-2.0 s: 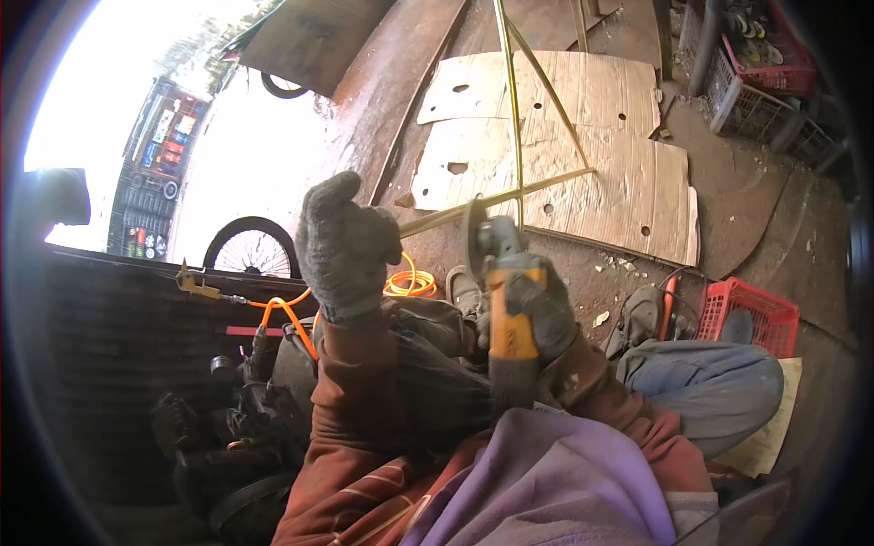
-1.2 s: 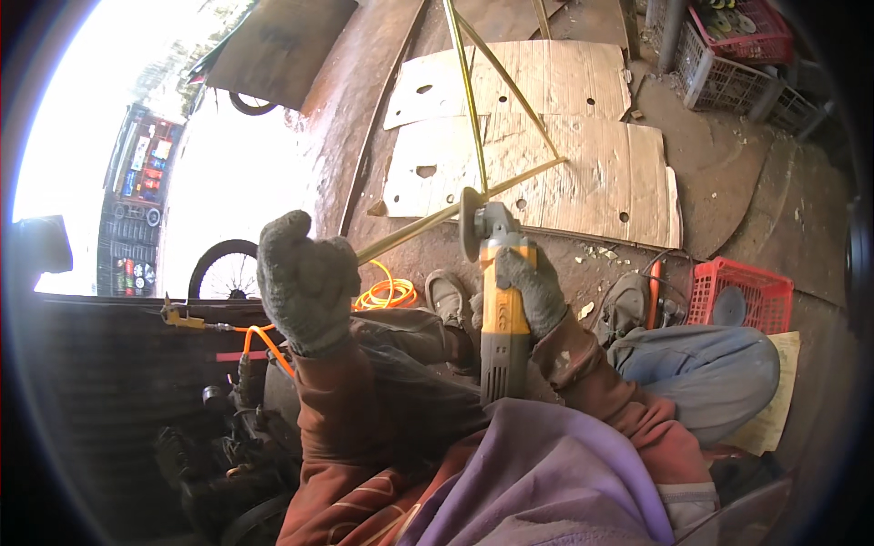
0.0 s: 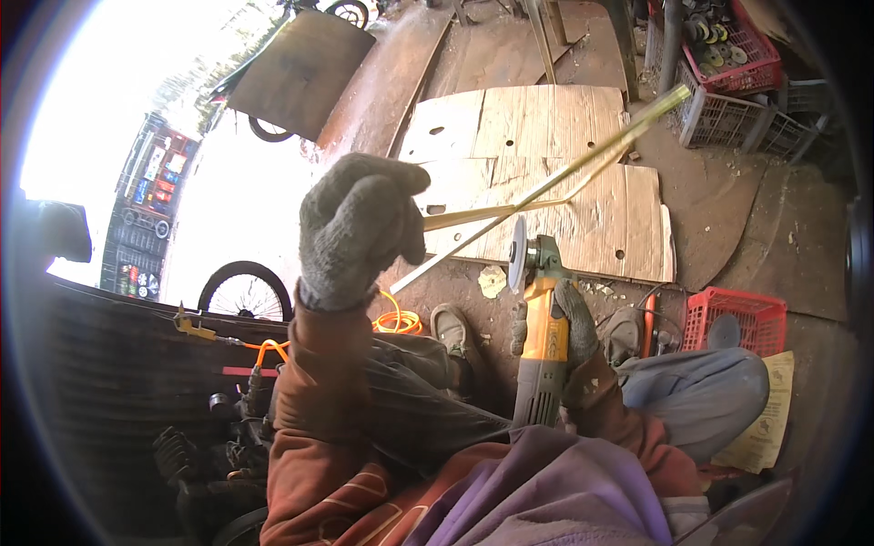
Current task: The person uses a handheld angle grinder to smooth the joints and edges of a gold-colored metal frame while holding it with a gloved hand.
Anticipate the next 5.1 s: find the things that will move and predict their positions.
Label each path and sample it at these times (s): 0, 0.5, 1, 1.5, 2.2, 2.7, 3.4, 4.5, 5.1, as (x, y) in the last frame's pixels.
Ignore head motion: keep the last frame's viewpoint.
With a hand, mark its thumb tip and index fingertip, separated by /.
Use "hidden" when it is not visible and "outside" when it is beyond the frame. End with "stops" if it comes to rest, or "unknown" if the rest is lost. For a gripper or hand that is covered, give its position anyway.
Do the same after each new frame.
gold metal tube frame: (516, 207) (516, 223) (507, 224) (496, 226) (450, 247) (481, 239) (490, 229) (497, 228) (518, 221)
orange and gray angle grinder: (544, 321) (479, 348) (479, 340) (489, 326) (461, 348) (477, 328) (463, 338) (489, 326) (477, 346)
left hand: (372, 182)/(407, 190) (319, 223)/(356, 207) (308, 237)/(324, 211) (301, 245)/(311, 221) (294, 250)/(309, 236) (297, 257)/(309, 240) (293, 248)/(304, 235) (291, 240)/(303, 225) (314, 226)/(337, 202)
right hand: (562, 285)/(532, 287) (482, 341)/(477, 308) (478, 326)/(481, 299) (488, 310)/(485, 294) (456, 336)/(465, 302) (471, 318)/(474, 290) (453, 332)/(461, 307) (485, 308)/(486, 291) (479, 329)/(476, 301)

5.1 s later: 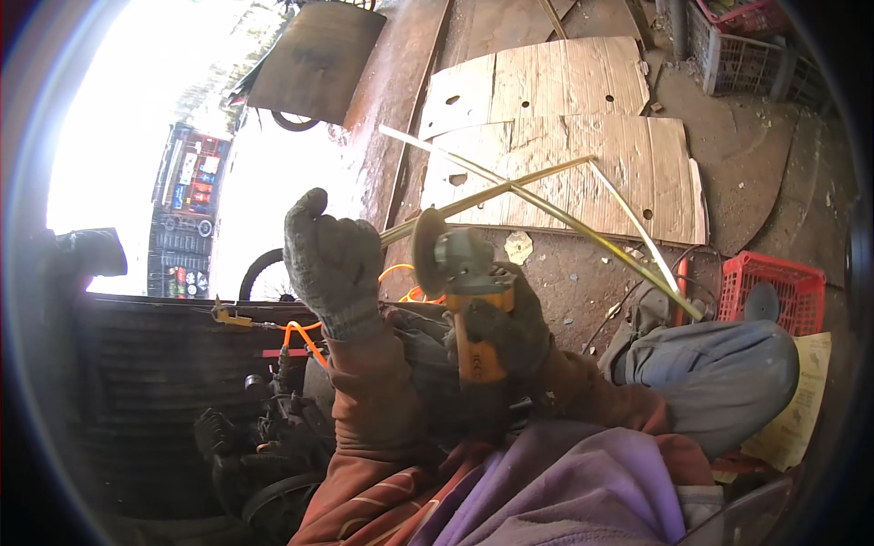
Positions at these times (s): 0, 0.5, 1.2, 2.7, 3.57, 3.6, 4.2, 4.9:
gold metal tube frame: (509, 186) (514, 184) (515, 186) (517, 166) (527, 155) (518, 167) (507, 178) (509, 181)
orange and gray angle grinder: (478, 318) (495, 301) (477, 318) (514, 291) (508, 305) (501, 307) (475, 316) (523, 291)
left hand: (304, 214)/(322, 189) (299, 215)/(317, 198) (302, 219)/(318, 206) (301, 182)/(317, 145) (298, 147)/(329, 122) (291, 172)/(321, 146) (298, 205)/(319, 186) (320, 217)/(343, 194)
right hand: (478, 300)/(477, 272) (493, 279)/(489, 263) (463, 307)/(479, 263) (512, 265)/(499, 250) (509, 287)/(500, 261) (501, 288)/(492, 262) (465, 303)/(473, 275) (537, 263)/(506, 261)

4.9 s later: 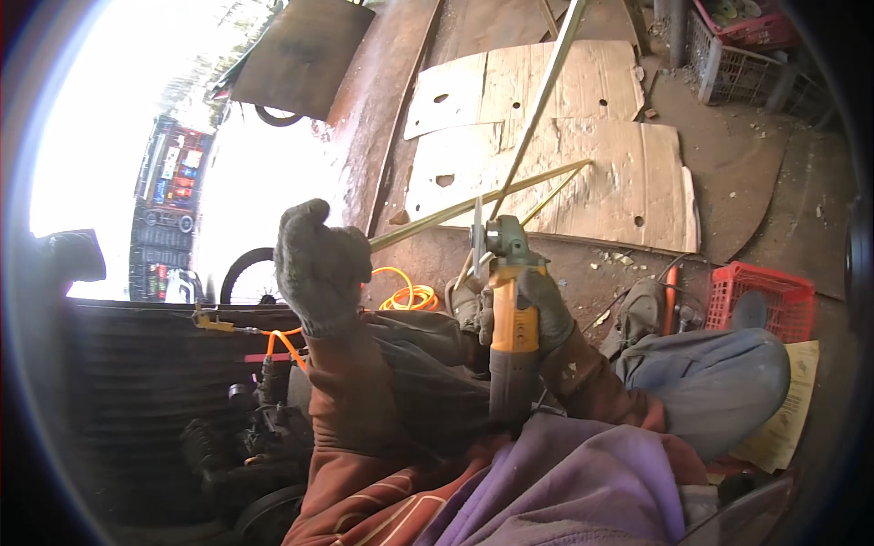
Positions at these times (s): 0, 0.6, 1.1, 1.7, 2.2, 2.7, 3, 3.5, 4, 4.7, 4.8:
gold metal tube frame: (504, 191) (472, 199) (486, 150) (486, 167) (492, 134) (468, 96) (492, 103) (445, 144) (450, 178) (441, 183) (436, 183)
orange and gray angle grinder: (513, 303) (554, 321) (726, 350) (700, 331) (697, 324) (699, 323) (697, 324) (689, 326) (669, 378) (665, 400) (660, 371)
left hand: (300, 228)/(325, 204) (281, 188)/(312, 171) (439, 119)/(455, 130) (490, 146)/(503, 172) (509, 131)/(514, 118) (467, 39)/(474, 79) (484, 50)/(497, 85) (238, 104)/(268, 116) (256, 154)/(291, 186) (251, 168)/(286, 186) (248, 173)/(284, 192)
right hand: (529, 275)/(495, 271) (572, 305)/(549, 280) (783, 338)/(744, 289) (761, 297)/(719, 269) (750, 289)/(718, 265) (750, 287)/(723, 264) (744, 290)/(721, 261) (701, 309)/(711, 266) (664, 376)/(682, 329) (671, 370)/(675, 311) (670, 362)/(671, 301)

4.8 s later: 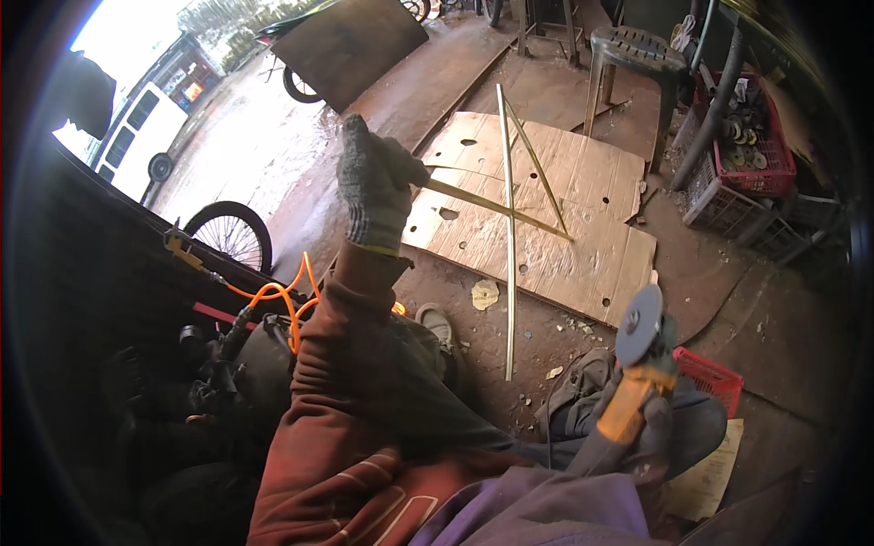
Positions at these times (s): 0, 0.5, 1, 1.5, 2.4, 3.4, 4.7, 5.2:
gold metal tube frame: (511, 213) (504, 218) (494, 218) (527, 243) (550, 221) (493, 113) (486, 133) (504, 172)
orange and gray angle grinder: (630, 400) (628, 410) (604, 384) (574, 370) (663, 339) (734, 369) (633, 311) (584, 309)
left hand: (348, 120)/(375, 156) (345, 128)/(367, 169) (317, 149)/(344, 178) (433, 180)/(444, 240) (473, 140)/(493, 160) (486, 73)/(493, 82) outside/(452, 26) (390, 43)/(407, 66)
right hand: (643, 389)/(642, 353) (640, 389)/(633, 351) (638, 371)/(626, 332) (591, 358)/(580, 325) (700, 323)/(670, 298) (779, 364)/(760, 319) (653, 286)/(636, 280) (581, 291)/(580, 282)

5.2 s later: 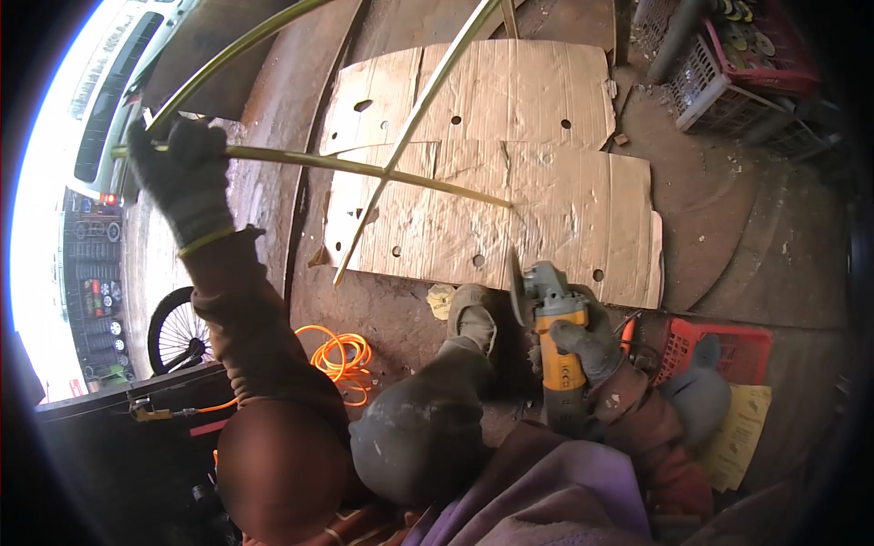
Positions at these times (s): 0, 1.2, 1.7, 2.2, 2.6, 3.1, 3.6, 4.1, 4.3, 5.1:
gold metal tube frame: (388, 173) (361, 234) (358, 222) (343, 229) (349, 221) (350, 213) (350, 207) (349, 200) (360, 198) (346, 191)
orange and gray angle grinder: (561, 348) (448, 290) (451, 297) (455, 291) (454, 290) (473, 286) (455, 282) (436, 291) (480, 275) (474, 277)
left hand: (132, 125)/(165, 136) (153, 248)/(165, 268) (142, 231)/(149, 239) (134, 235)/(135, 265) (131, 218)/(133, 249) (123, 202)/(128, 229) (135, 194)/(136, 205) (145, 192)/(132, 194) (158, 184)/(145, 185) (145, 158)/(150, 146)
right hand: (552, 328)/(553, 298) (428, 277)/(446, 250) (441, 268)/(452, 257) (447, 263)/(452, 257) (447, 261)/(458, 252) (473, 245)/(468, 251) (455, 240)/(452, 237) (426, 260)/(428, 251) (486, 235)/(476, 239) (479, 238)/(469, 240)

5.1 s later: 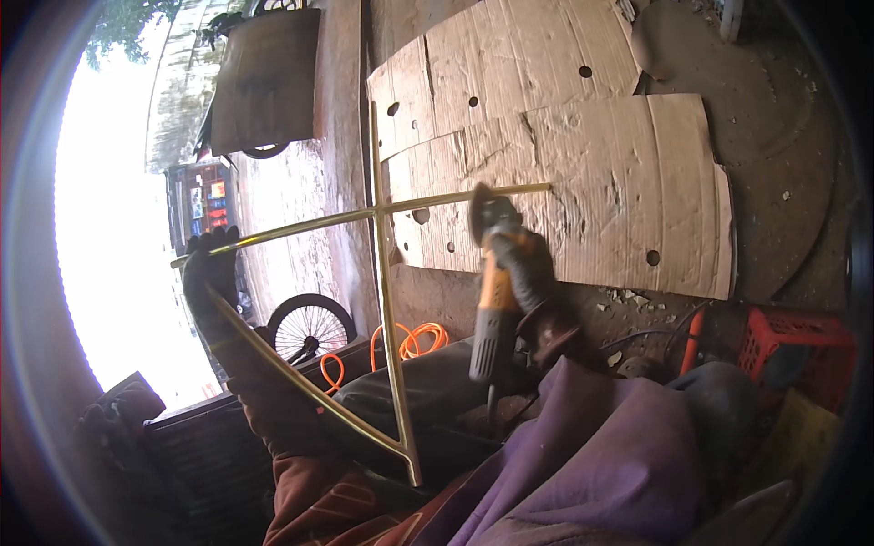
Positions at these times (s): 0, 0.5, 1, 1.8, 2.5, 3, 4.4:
orange and gray angle grinder: (497, 280) (497, 274) (459, 290) (473, 294) (504, 288) (469, 299) (493, 294)
left hand: (201, 245)/(203, 233) (190, 233)/(196, 225) (190, 226)/(193, 214) (191, 226)/(195, 214) (206, 227)/(204, 214) (203, 243)/(201, 228) (162, 223)/(180, 204)
right hand: (493, 240)/(492, 240) (485, 239)/(495, 236) (451, 252)/(463, 241) (466, 254)/(470, 254) (502, 245)/(498, 243) (458, 265)/(470, 259) (488, 253)/(496, 247)

